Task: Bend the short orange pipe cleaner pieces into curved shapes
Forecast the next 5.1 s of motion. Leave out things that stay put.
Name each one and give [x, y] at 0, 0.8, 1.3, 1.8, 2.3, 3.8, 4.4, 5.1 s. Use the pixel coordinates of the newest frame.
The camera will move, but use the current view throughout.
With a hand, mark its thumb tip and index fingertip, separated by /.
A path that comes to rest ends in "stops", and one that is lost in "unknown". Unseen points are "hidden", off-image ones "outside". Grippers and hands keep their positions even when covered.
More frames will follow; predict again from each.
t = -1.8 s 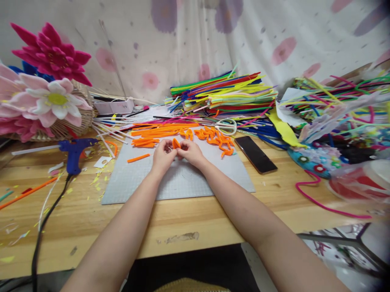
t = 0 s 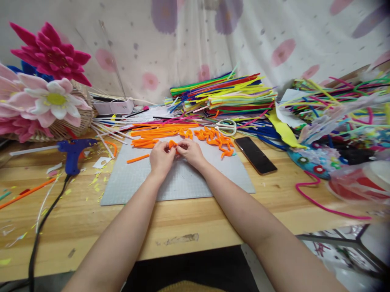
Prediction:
orange pipe cleaner petal: [173, 145] [170, 143] [169, 145] [168, 146] [170, 145] [188, 144] [188, 143] [184, 142]
left hand: [173, 147]/[173, 151] [172, 143]/[172, 144] [174, 142]/[177, 147] [174, 143]/[177, 145] [177, 144]/[181, 144] [184, 153]/[180, 159] [184, 146]/[183, 153] [178, 140]/[176, 147]
right hand: [176, 147]/[175, 149] [172, 149]/[173, 154] [171, 153]/[169, 160] [170, 153]/[169, 159] [169, 154]/[170, 161] [181, 146]/[184, 144] [181, 141]/[184, 138] [178, 136]/[180, 140]

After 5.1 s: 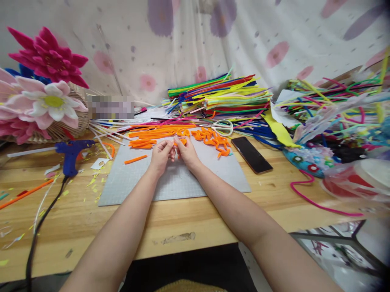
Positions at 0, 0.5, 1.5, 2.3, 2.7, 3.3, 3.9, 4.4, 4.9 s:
orange pipe cleaner petal: [180, 143] [166, 143] [164, 144] [164, 144] [163, 143] [163, 144] [163, 143] [163, 148] [163, 148]
left hand: [174, 141]/[173, 148] [171, 141]/[169, 147] [170, 142]/[165, 145] [171, 141]/[170, 146] [168, 136]/[168, 141] [168, 139]/[168, 142] [154, 133]/[162, 138] [162, 136]/[165, 141] [159, 134]/[164, 142]
right hand: [174, 137]/[177, 141] [168, 146]/[171, 152] [166, 151]/[167, 156] [167, 151]/[165, 155] [168, 147]/[167, 150] [166, 150]/[166, 157] [165, 154]/[161, 155] [165, 156]/[161, 158] [165, 156]/[160, 158]

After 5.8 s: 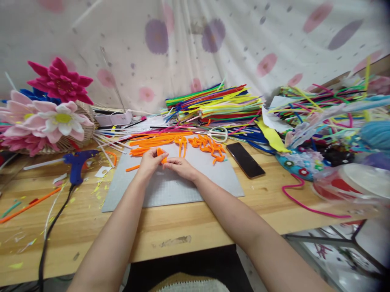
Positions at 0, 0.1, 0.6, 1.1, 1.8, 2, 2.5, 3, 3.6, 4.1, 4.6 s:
orange pipe cleaner petal: [162, 156] [162, 155] [169, 152] [169, 149] [169, 149] [169, 150] [168, 150] [170, 148] stops
left hand: [170, 154]/[165, 155] [171, 155]/[166, 156] [178, 154]/[173, 155] [172, 150]/[168, 152] [174, 147]/[169, 150] [175, 147]/[169, 149] [172, 150]/[169, 153] [171, 149]/[172, 149] [172, 150]/[173, 148] [179, 147]/[173, 149] [181, 148]/[175, 150]
right hand: [163, 165]/[164, 169] [163, 165]/[164, 170] [167, 162]/[167, 167] [172, 158]/[174, 163] [172, 157]/[175, 162] [173, 157]/[175, 163] [172, 158]/[175, 163] [173, 156]/[173, 160] [174, 155]/[174, 160] [173, 155]/[174, 160] [174, 155]/[171, 158]

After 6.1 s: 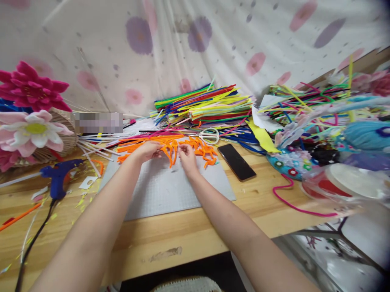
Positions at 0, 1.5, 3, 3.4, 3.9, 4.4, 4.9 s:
left hand: [165, 147]/[165, 146] [169, 152]/[169, 153] [138, 163]/[139, 157] [123, 163]/[127, 153] [118, 161]/[121, 152] [114, 160]/[116, 152] [114, 159]/[109, 149]
right hand: [179, 152]/[178, 147] [182, 151]/[180, 147] [158, 153]/[156, 148] [164, 147]/[162, 144] [157, 151]/[156, 151] [160, 136]/[159, 136] [154, 128]/[153, 129]

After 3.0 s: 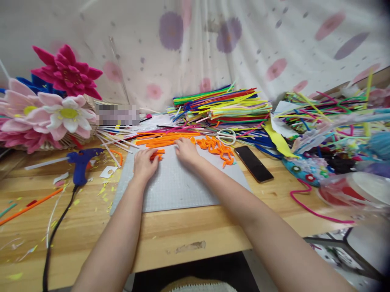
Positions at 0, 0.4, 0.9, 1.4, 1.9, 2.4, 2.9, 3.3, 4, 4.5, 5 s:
long orange pipe cleaner: hidden hidden hidden hidden [150, 131] [157, 131] [173, 127] [176, 137] stops
left hand: [158, 156]/[158, 150] [144, 155]/[148, 145] [139, 152]/[143, 143] [136, 151]/[138, 143] [136, 150]/[132, 139] [142, 147]/[145, 145] [159, 150]/[162, 152] [175, 160]/[176, 160] [183, 164]/[182, 165] [183, 164]/[182, 164] [180, 167]/[181, 167]
right hand: [177, 148]/[174, 143] [183, 142]/[180, 139] [176, 145]/[173, 146] [178, 131]/[176, 131] [175, 123]/[173, 123] [179, 128]/[175, 128] [186, 134]/[185, 137] [181, 147]/[183, 147] [183, 145]/[183, 144] [182, 148]/[182, 147] [180, 157]/[174, 154]

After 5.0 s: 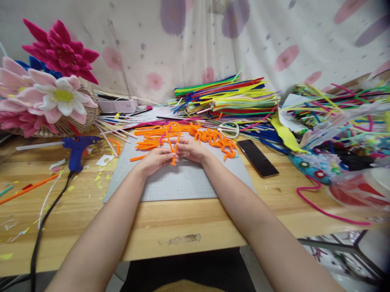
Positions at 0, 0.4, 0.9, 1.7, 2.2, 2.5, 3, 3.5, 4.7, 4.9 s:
long orange pipe cleaner: [173, 127] [180, 143] [181, 147] [183, 147] [184, 150] [181, 152] [155, 139] [130, 136] [113, 137] [120, 135]
pink pipe cleaner: [163, 136] [163, 136] [163, 136] [163, 136] [163, 136] [163, 136] [163, 136] [164, 132] [159, 121] [159, 121]
left hand: [176, 156]/[178, 157] [178, 159]/[180, 159] [182, 159]/[182, 159] [184, 162]/[183, 162] [183, 164]/[184, 164] [181, 164]/[184, 163] [161, 138]/[161, 142] [134, 134]/[139, 138] [124, 132]/[127, 136] [133, 133]/[136, 135]
right hand: [177, 145]/[171, 143] [181, 141]/[178, 142] [186, 131]/[183, 133] [188, 129]/[187, 133] [190, 133]/[190, 136] [185, 133]/[184, 135] [172, 144]/[173, 142] [171, 137]/[166, 135] [156, 145]/[154, 144] [164, 143]/[160, 142]

